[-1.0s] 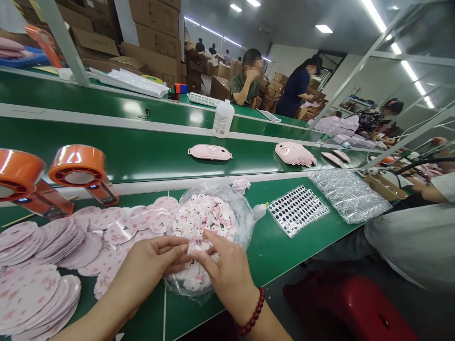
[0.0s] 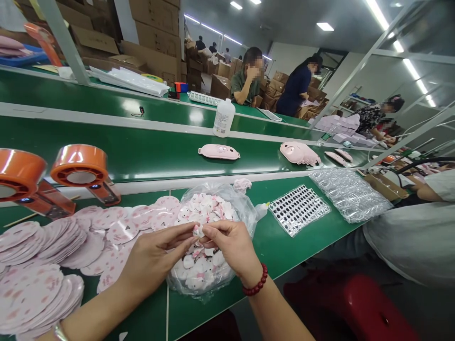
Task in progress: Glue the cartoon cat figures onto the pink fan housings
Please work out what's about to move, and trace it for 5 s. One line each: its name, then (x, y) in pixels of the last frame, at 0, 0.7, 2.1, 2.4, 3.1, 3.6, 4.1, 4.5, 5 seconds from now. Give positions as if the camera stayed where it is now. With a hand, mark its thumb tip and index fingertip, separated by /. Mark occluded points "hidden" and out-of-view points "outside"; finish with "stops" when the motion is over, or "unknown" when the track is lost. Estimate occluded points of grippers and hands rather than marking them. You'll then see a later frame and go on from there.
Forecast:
small white cartoon cat figure: hidden hidden hidden hidden hidden (211, 242) (209, 243) (208, 251) hidden
left hand: (199, 237)/(196, 229) (195, 241)/(199, 241) (194, 249)/(197, 253) (199, 244)/(207, 235) (195, 233)/(192, 218) (209, 246)/(215, 245) (202, 250)/(212, 243) (192, 256)/(210, 240) (181, 255)/(179, 242)
right hand: (199, 221)/(193, 232) (203, 241)/(196, 233) (226, 241)/(221, 234) (229, 240)/(226, 228) (220, 238)/(214, 227) (204, 247)/(199, 240) (209, 254)/(201, 252) (214, 257)/(204, 260) (216, 242)/(215, 226)

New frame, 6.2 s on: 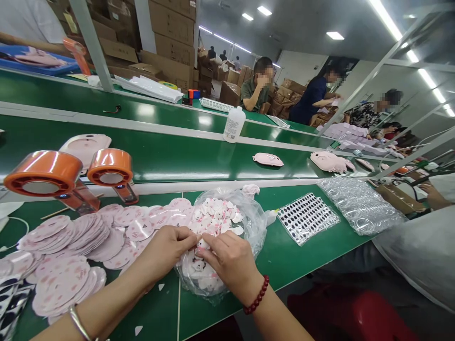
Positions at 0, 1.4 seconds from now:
small white cartoon cat figure: (201, 243) (196, 255)
left hand: (205, 233)/(188, 250) (197, 264)/(204, 253)
right hand: (195, 252)/(198, 237) (188, 262)/(187, 262)

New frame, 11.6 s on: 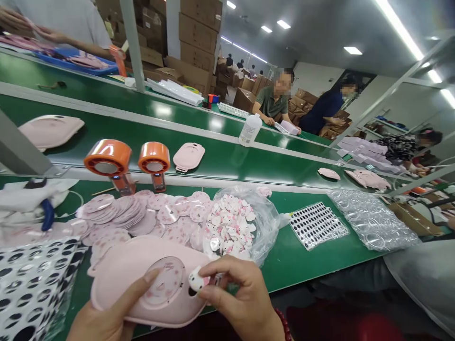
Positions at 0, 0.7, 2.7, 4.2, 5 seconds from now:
pink oval fan housing: (151, 279) (115, 302) (221, 148) (257, 167) (257, 167)
pink oval fan housing: (188, 156) (188, 156) hidden (106, 290) (142, 288)
small white cartoon cat figure: (198, 279) (142, 303) hidden hidden hidden
left hand: (161, 274)/(144, 272) (147, 283)/(133, 267) unknown
right hand: (193, 286)/(195, 276) (143, 316)/(139, 300) (222, 139)/(224, 142) outside/(80, 326) (197, 265)/(209, 240)

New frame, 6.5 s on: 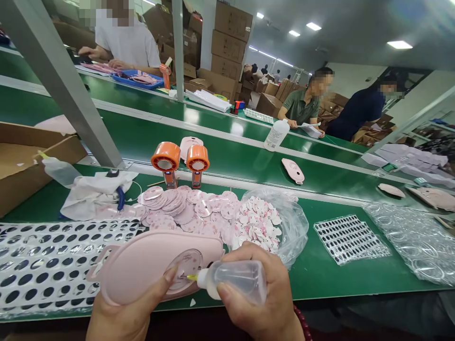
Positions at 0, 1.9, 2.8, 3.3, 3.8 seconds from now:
clear glue bottle with yellow nozzle: (233, 281) (309, 219) stops
pink oval fan housing: (159, 265) hidden hidden hidden (179, 264)
small white cartoon cat figure: hidden (242, 236) (193, 272) stops
right hand: (215, 287)/(221, 276) (247, 243)/(244, 239) (192, 268)/(190, 261) (197, 274)/(191, 265) (188, 296)/(183, 274)

